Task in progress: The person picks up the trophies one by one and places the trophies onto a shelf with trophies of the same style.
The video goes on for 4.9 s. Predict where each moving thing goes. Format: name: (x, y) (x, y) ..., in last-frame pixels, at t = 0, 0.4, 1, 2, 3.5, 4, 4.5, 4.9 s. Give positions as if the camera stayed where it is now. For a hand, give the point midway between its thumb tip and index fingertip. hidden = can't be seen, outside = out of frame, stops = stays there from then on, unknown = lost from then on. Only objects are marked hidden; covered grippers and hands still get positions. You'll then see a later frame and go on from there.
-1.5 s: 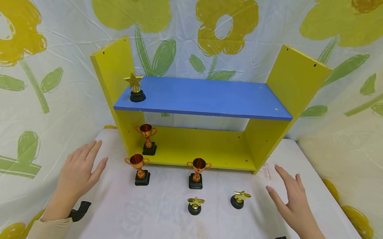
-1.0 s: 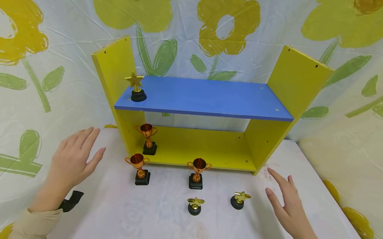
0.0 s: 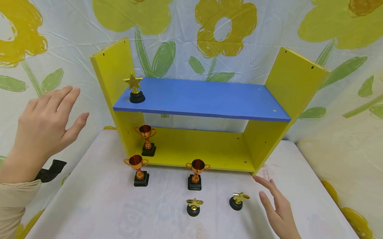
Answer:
left hand: (87, 102) (88, 84) (103, 58) (109, 56) (113, 53) stops
right hand: (264, 184) (260, 185) (257, 187) (248, 194) (246, 194) (246, 195) (245, 195) (247, 193)

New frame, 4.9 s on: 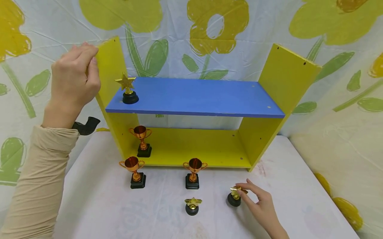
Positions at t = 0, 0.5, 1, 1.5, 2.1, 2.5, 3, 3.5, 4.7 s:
gold star trophy with round black base: (236, 197) (238, 194) (240, 191) (241, 187) (242, 181) (242, 178) (241, 175) (238, 170) (229, 159)
right hand: (244, 189) (246, 186) (249, 182) (251, 178) (251, 173) (251, 169) (250, 164) (248, 161) (238, 149)

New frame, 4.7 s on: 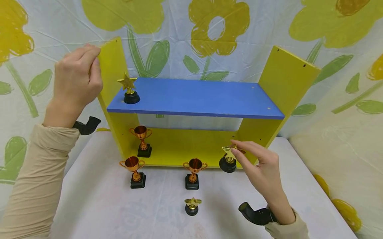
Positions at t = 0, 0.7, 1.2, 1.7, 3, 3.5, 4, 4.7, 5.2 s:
gold star trophy with round black base: (229, 159) (224, 147) (220, 138) (216, 128) (204, 99) (198, 91) stops
right hand: (238, 149) (233, 135) (229, 123) (225, 114) (212, 82) (204, 74) (202, 75) (204, 74) (211, 72)

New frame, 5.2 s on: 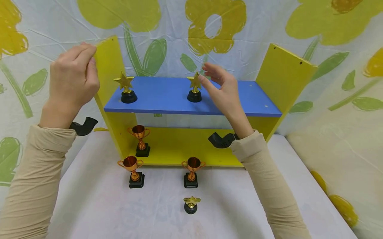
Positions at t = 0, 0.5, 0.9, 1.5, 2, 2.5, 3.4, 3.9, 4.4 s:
right hand: (208, 70) (213, 79) (212, 93) (212, 120) (214, 141) (210, 157) (202, 179) (199, 188) (197, 195)

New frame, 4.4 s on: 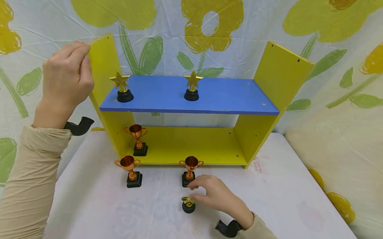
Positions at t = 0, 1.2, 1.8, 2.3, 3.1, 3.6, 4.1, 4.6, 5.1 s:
gold star trophy with round black base: (189, 204) (189, 205) (190, 203) (191, 202) (194, 197) (194, 195) (196, 191) (199, 186) (200, 182)
right hand: (195, 194) (195, 200) (196, 200) (197, 197) (201, 192) (202, 188) (203, 184) (207, 179) (209, 173)

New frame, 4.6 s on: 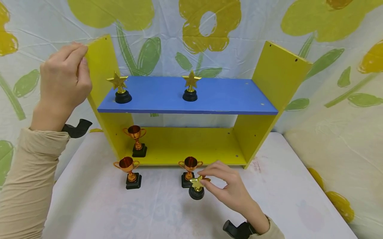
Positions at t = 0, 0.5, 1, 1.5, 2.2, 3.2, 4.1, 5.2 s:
gold star trophy with round black base: (197, 187) (199, 183) (202, 176) (204, 168) (210, 154) (215, 138) (219, 121) (227, 102)
right hand: (206, 179) (208, 173) (211, 166) (216, 158) (222, 144) (228, 127) (233, 107) (239, 86)

